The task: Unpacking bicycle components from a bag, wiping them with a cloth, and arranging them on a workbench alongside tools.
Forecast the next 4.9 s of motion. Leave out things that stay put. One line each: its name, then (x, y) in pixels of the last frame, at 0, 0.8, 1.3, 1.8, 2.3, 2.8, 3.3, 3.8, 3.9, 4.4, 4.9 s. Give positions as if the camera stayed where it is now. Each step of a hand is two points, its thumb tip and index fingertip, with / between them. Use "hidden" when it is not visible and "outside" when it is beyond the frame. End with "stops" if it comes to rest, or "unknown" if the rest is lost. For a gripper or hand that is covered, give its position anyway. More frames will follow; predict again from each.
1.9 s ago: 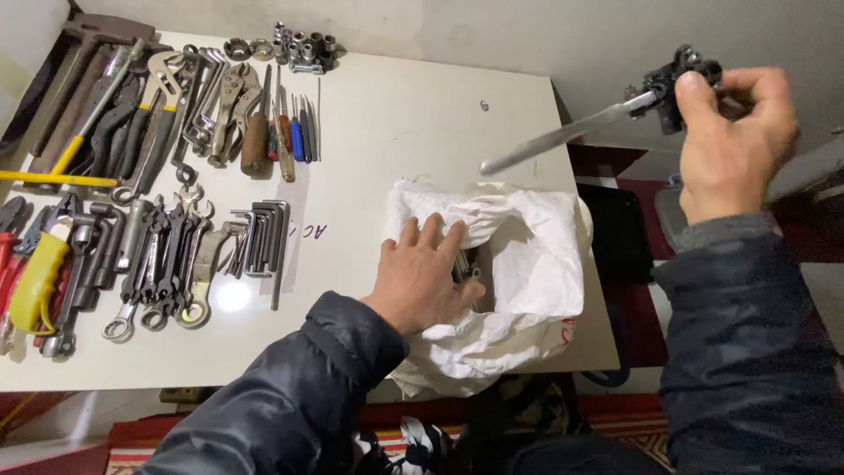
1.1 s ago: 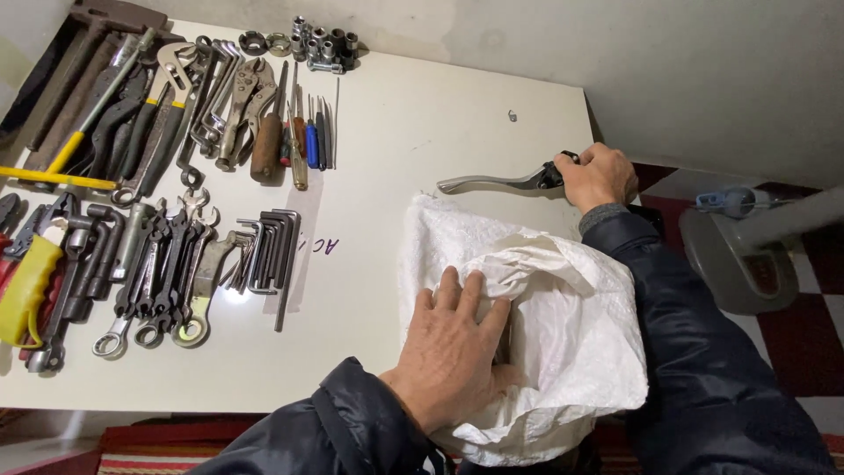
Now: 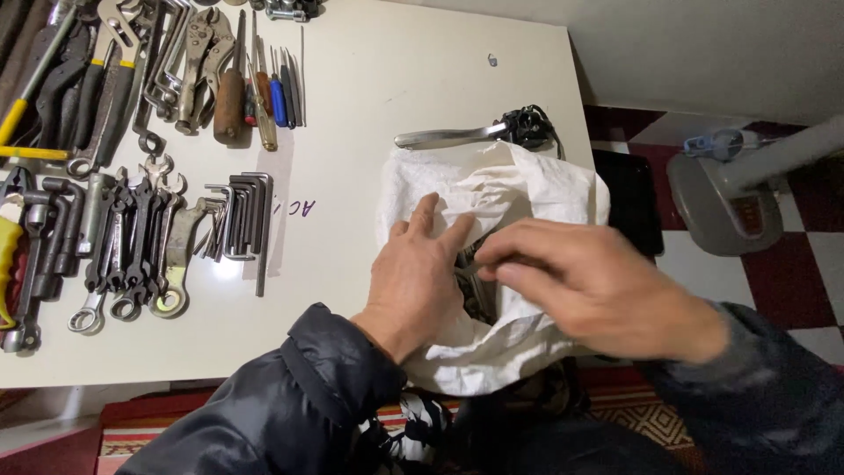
white woven bag: (491, 264) (464, 274) (488, 275) (511, 290) (492, 259) (504, 272) (486, 286) (474, 281) (475, 279) (469, 292) (455, 257)
silver brake caliper: hidden (458, 270) (547, 165) (542, 53) (458, 78) (471, 95) stops
crankset with chainring and chain: hidden hidden hidden hidden hidden hidden hidden (455, 229) (453, 228) (455, 241) (456, 253)
left hand: (439, 278)/(468, 216) (398, 289)/(415, 222) (448, 263)/(439, 230) (444, 320)/(483, 252) (455, 326)/(470, 252) (447, 276)/(456, 230) (443, 248)/(460, 202) (409, 219)/(422, 183) (401, 217)/(422, 176) (458, 270)/(471, 238) (476, 365)/(484, 354)
right hand: (499, 277)/(472, 264) (452, 296)/(474, 266) (585, 188)/(612, 190) (545, 66)/(566, 67) (490, 79)/(481, 100) (525, 80)/(526, 80) (475, 277)/(479, 272) (484, 262)/(478, 258) (490, 261)/(481, 259) (451, 255)/(444, 233) (438, 255)/(448, 239)

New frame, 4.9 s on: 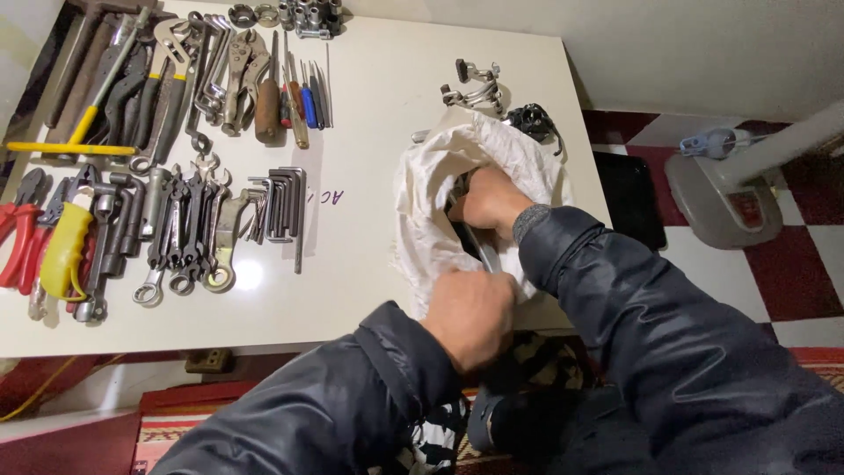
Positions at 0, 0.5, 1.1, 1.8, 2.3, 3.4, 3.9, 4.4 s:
white woven bag: (468, 218) (471, 251) (529, 253) (540, 252) (509, 268) (552, 258) (527, 275) (507, 257)
crankset with chainring and chain: (468, 218) (515, 253) (527, 239) (530, 256) (579, 238) (799, 25) outside outside
left hand: (490, 311)/(497, 301) (461, 350)/(456, 352) (479, 260)/(458, 252) (494, 230)/(481, 162) (444, 174)/(450, 165) (510, 195)/(510, 184) (488, 244)/(493, 238) (443, 233)/(444, 263)
right hand: (453, 218)/(460, 208) (479, 232)/(488, 229) (538, 241)/(560, 239) (569, 280)/(563, 284) (615, 286)/(619, 249) (792, 72)/outside unknown

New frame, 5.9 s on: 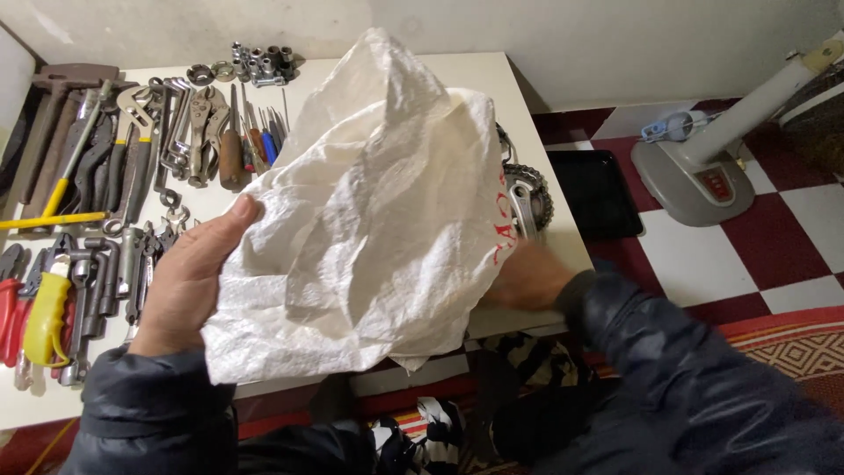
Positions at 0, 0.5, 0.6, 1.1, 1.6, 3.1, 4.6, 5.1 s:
white woven bag: (369, 224) (360, 227) (369, 227) (427, 239) (422, 276) (436, 259) (406, 258) (414, 264)
crankset with chainring and chain: (526, 201) (511, 204) (514, 203) (507, 197) (500, 190) stops
left hand: (246, 212)/(257, 201) (247, 216)/(238, 216) (270, 206)/(269, 211) (419, 262)/(360, 189) (372, 269)/(352, 230) (426, 303)/(436, 259) (366, 292)/(368, 253) (391, 264)/(379, 229)
right hand: (469, 294)/(471, 268) (465, 289)/(470, 283) (474, 270)/(491, 277) (456, 282)/(491, 157) (475, 282)/(446, 262) (474, 203)/(461, 198) (419, 212)/(422, 182) (460, 268)/(459, 273)

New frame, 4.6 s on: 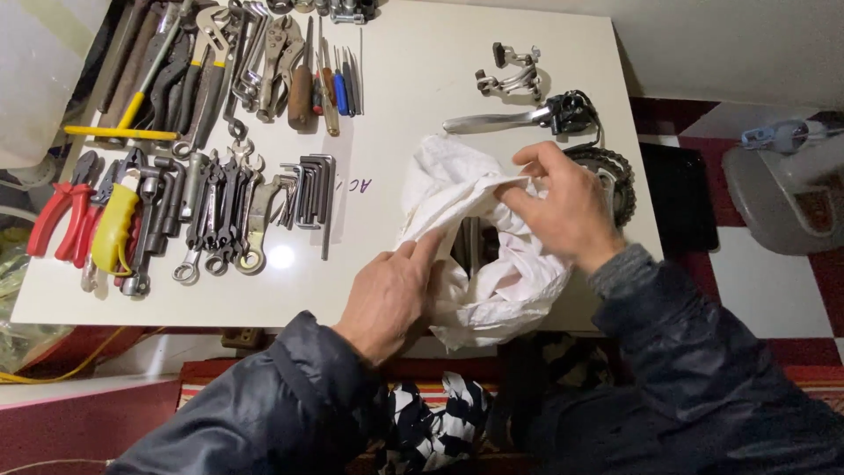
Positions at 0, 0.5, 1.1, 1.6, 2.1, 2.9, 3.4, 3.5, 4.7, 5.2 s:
white woven bag: (481, 244) (483, 250) (481, 248) (488, 250) (494, 252) (486, 255) (491, 255) (490, 254) (488, 258) (493, 261)
silver crank arm: hidden hidden hidden hidden (516, 245) (574, 180) (536, 164) stops
left hand: (433, 272)/(441, 231) (460, 245)/(454, 206) (441, 203)/(460, 175) (441, 218)/(456, 188) (434, 216)/(447, 184) (415, 233)/(424, 198) (417, 232)/(427, 195) (417, 230)/(428, 191) (435, 247)/(445, 211) (433, 240)/(446, 200)
right hand: (507, 198)/(516, 165) (532, 263)/(529, 268) (487, 274)/(496, 273) (480, 254)/(494, 269) (531, 233)/(539, 255) (567, 211)/(578, 219) (561, 199)/(556, 206) (560, 200)/(557, 210) (478, 277)/(485, 278) (472, 277)/(488, 254)

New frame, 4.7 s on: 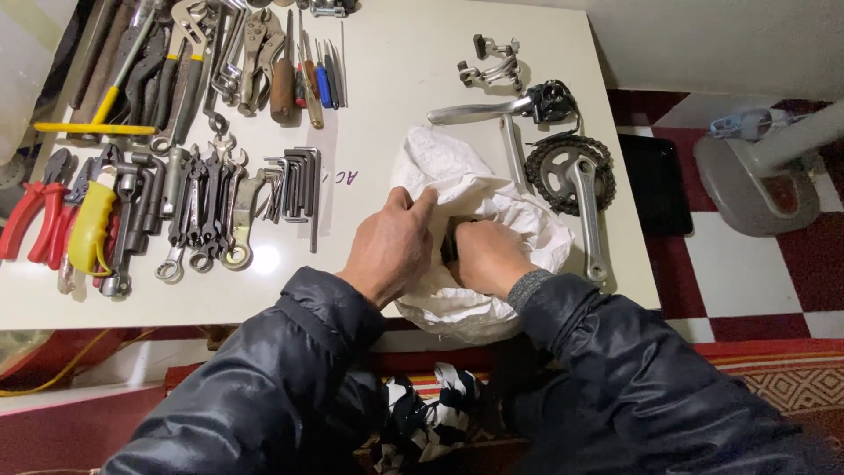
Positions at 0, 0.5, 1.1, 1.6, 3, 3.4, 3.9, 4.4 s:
white woven bag: (475, 237) (480, 240) (488, 241) (499, 243) (495, 238) (494, 241) (484, 241) (494, 243)
thick metal tube: hidden (456, 242) (505, 269) (564, 266) (509, 147) stops
thin metal rod: hidden hidden hidden (457, 249) (457, 249) (457, 249) (451, 240) (476, 228)
left hand: (423, 229)/(431, 193) (421, 221)/(432, 182) (420, 204)/(429, 162) (417, 214)/(431, 177) (419, 209)/(426, 171) (430, 228)/(446, 182) (433, 232)/(451, 191) (431, 226)/(446, 179)
right hand: (465, 258)/(472, 260) (460, 257)/(474, 236) (556, 336)/(511, 311) (655, 357)/(586, 295) (542, 192)/(541, 175) (487, 252)/(493, 254) (453, 259)/(467, 256) (475, 230)/(477, 234)

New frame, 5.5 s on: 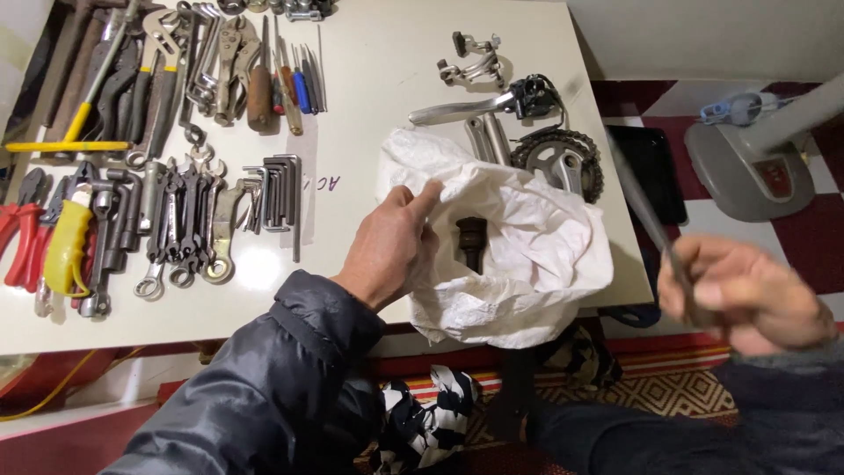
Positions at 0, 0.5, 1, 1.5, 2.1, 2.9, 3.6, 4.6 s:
white woven bag: (494, 240) (475, 245) (479, 244) (481, 243) (485, 239) (480, 241) (485, 242) (497, 244)
thin metal rod: (653, 227) (542, 158) (517, 163) (508, 145) stops
dark bottom bracket spindle: (471, 244) (471, 244) (471, 244) (466, 240) (461, 238) (459, 236) (457, 234) (617, 93)
left hand: (425, 230)/(440, 184) (410, 242)/(416, 215) (422, 243)/(433, 197) (446, 245)/(452, 196) (443, 247)/(448, 201) (439, 249)/(444, 203) (436, 241)/(442, 194) (432, 241)/(441, 197)
right hand: (701, 299)/(669, 287) (556, 214)/(557, 209) (553, 225)/(546, 211) (490, 254)/(492, 256) (483, 250)/(490, 255) (471, 263)/(477, 258) (467, 251)/(474, 255) (668, 75)/(695, 51)

